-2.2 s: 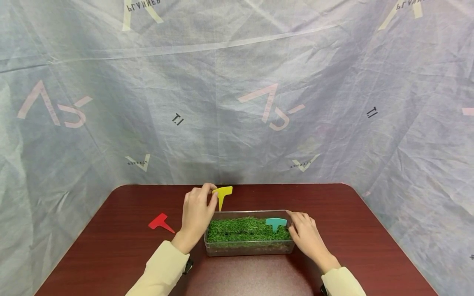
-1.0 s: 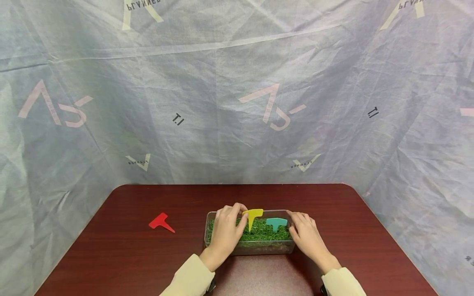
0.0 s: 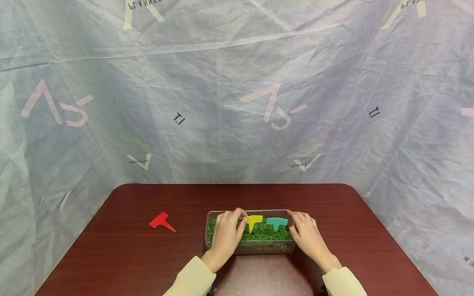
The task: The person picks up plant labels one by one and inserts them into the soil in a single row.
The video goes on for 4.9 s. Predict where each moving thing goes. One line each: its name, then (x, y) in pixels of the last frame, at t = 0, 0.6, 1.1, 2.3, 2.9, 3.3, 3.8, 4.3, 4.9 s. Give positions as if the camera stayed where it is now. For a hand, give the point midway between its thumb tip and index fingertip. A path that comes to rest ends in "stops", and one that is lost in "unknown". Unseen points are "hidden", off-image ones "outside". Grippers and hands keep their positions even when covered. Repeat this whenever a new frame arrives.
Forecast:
left hand: (248, 219) (249, 221) (248, 221) (249, 220) (249, 220) (249, 220) (244, 217) (232, 212) (206, 207)

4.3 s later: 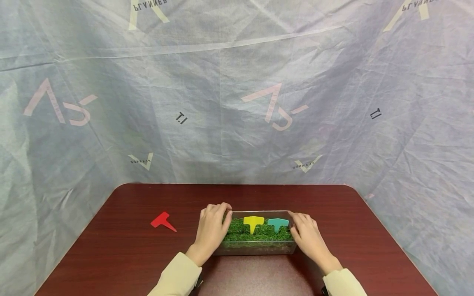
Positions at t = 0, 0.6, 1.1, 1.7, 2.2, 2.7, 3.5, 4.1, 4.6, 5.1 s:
red plant label: (162, 220) (162, 220) (162, 220) (162, 220) (162, 220) (165, 218) (166, 218) (170, 218) (170, 220) (171, 225)
left hand: (233, 212) (207, 207) (185, 211) (171, 215) (167, 222) (170, 223) (165, 225) (169, 225) stops

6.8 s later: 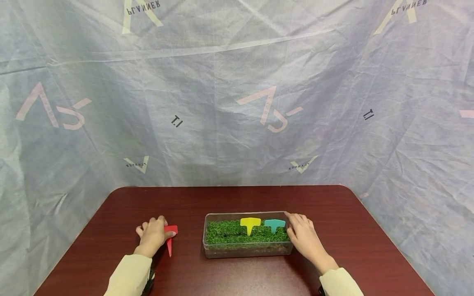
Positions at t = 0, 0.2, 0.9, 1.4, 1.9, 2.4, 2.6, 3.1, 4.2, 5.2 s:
red plant label: (169, 233) (169, 233) (169, 230) (174, 222) (183, 213) (191, 206) (197, 204) (208, 204) (226, 222) (228, 225)
left hand: (170, 231) (170, 231) (171, 228) (176, 219) (182, 213) (191, 205) (196, 203) (207, 203) (227, 221) (229, 225)

